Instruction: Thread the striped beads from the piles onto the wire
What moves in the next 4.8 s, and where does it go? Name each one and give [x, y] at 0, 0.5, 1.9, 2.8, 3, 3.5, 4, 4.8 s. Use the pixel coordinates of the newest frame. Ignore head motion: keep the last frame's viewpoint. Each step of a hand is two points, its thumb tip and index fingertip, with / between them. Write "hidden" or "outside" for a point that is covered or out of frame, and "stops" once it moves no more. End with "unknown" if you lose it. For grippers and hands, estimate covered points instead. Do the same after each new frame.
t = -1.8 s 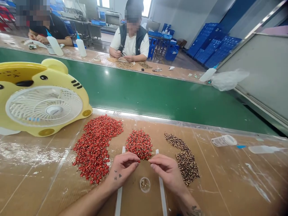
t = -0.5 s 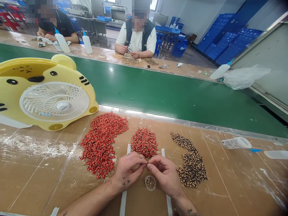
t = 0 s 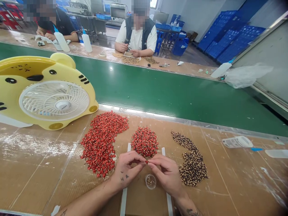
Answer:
thin wooden toothpick: [150, 181] [150, 181] [151, 180] [152, 180] [151, 181] [158, 176] [153, 169] [151, 180]
left hand: [144, 163]/[146, 164] [142, 160]/[144, 162] [118, 156]/[122, 160] [143, 165]/[144, 162] [144, 167]/[145, 164] [146, 169]/[146, 167] stops
right hand: [149, 164]/[146, 164] [149, 160]/[146, 161] [154, 180]/[155, 185] [155, 176]/[158, 181] [154, 178]/[156, 182] [164, 175]/[166, 179] [160, 169]/[161, 173] [155, 176]/[165, 182]

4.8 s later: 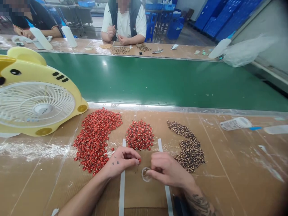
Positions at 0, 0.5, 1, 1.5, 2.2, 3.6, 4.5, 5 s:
black and gold striped bead: hidden hidden hidden [154, 155] [142, 160] [142, 161] hidden hidden
left hand: [140, 162]/[139, 161] [140, 161]/[139, 160] [139, 161]/[138, 160] [139, 161]/[138, 159] [140, 162]/[141, 161] [141, 163]/[141, 164] [129, 142]/[132, 143] [112, 152]/[114, 155]
right hand: [148, 170]/[159, 174] [183, 156]/[179, 157] [175, 155]/[177, 160] [157, 156]/[157, 160] [144, 161]/[144, 164] [143, 163]/[142, 164] [156, 157]/[154, 161] [147, 169]/[145, 169]

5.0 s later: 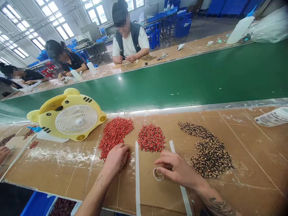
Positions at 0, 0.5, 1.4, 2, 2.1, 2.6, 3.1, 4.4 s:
thin wooden toothpick: [158, 173] [158, 172] [158, 175] [158, 174] [161, 172] [160, 158] [160, 158] [158, 173]
small red piece: hidden hidden [147, 161] [154, 161] [153, 159] [154, 160] [153, 159] [152, 156]
left hand: [127, 152]/[129, 155] [126, 152]/[129, 155] [148, 164]/[151, 162] [153, 163]/[157, 161] [154, 162]/[156, 160] [155, 163]/[156, 161] [154, 160]/[155, 160] [152, 159]/[153, 157]
right hand: [158, 168]/[156, 168] [157, 168]/[158, 170] [158, 172]/[160, 175] [160, 171]/[162, 175] [162, 170]/[164, 174] [164, 157]/[163, 159] [164, 156]/[167, 162] [194, 155]/[194, 159]

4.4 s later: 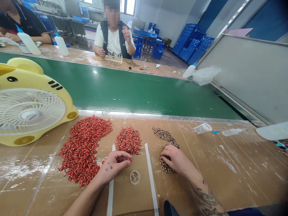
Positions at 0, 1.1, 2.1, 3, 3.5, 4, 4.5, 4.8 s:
left hand: [131, 163]/[131, 161] [128, 158]/[132, 154] [129, 161]/[129, 163] unknown
right hand: [163, 155]/[162, 159] [134, 158]/[132, 160] [132, 159]/[131, 162] [140, 148]/[137, 148] [133, 172]/[133, 174] [136, 176]/[134, 178] [135, 176]/[135, 176] [137, 179]/[140, 180]

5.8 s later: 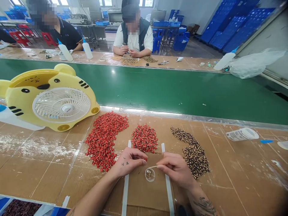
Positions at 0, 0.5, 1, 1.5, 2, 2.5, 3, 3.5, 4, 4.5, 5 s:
thin wooden toothpick: [153, 167] [152, 161] [155, 166] [150, 174] stops
black and gold striped bead: hidden hidden hidden hidden hidden [173, 160] [148, 156] [148, 157] [148, 159] [147, 155] hidden
left hand: [147, 163]/[148, 162] [149, 165]/[149, 162] [149, 164]/[148, 163] [148, 162]/[146, 160] [147, 161]/[145, 159] [147, 163]/[146, 161] [145, 158]/[149, 159] [146, 158]/[149, 160] [145, 159]/[148, 161] [144, 156]/[147, 158] [121, 147]/[124, 149]
right hand: [156, 166]/[156, 169] [157, 160]/[155, 163] [159, 161]/[164, 169] [183, 152]/[180, 154] [180, 160]/[180, 166] [174, 161]/[173, 164] [151, 158]/[149, 160] [150, 159]/[149, 161] [149, 160]/[146, 161] [149, 155]/[146, 156] [156, 160]/[154, 160]

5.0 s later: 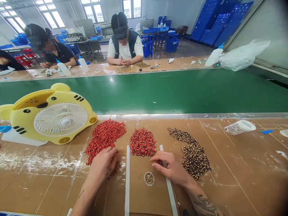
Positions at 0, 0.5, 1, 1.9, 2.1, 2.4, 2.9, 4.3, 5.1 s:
thin wooden toothpick: [149, 178] [149, 178] [150, 177] [150, 176] [150, 177] [153, 173] [150, 166] [148, 178] [148, 178]
left hand: [119, 153]/[122, 155] [116, 162]/[117, 167] [135, 158]/[137, 161] [141, 167]/[141, 166] [142, 167]/[143, 166] [143, 169]/[145, 170] stops
right hand: [153, 163]/[152, 164] [150, 173]/[149, 171] [151, 174]/[152, 176] [150, 175]/[153, 179] [150, 176]/[153, 180] [155, 171]/[158, 176] [155, 164]/[155, 169] [179, 165]/[178, 169] [176, 162]/[174, 167]

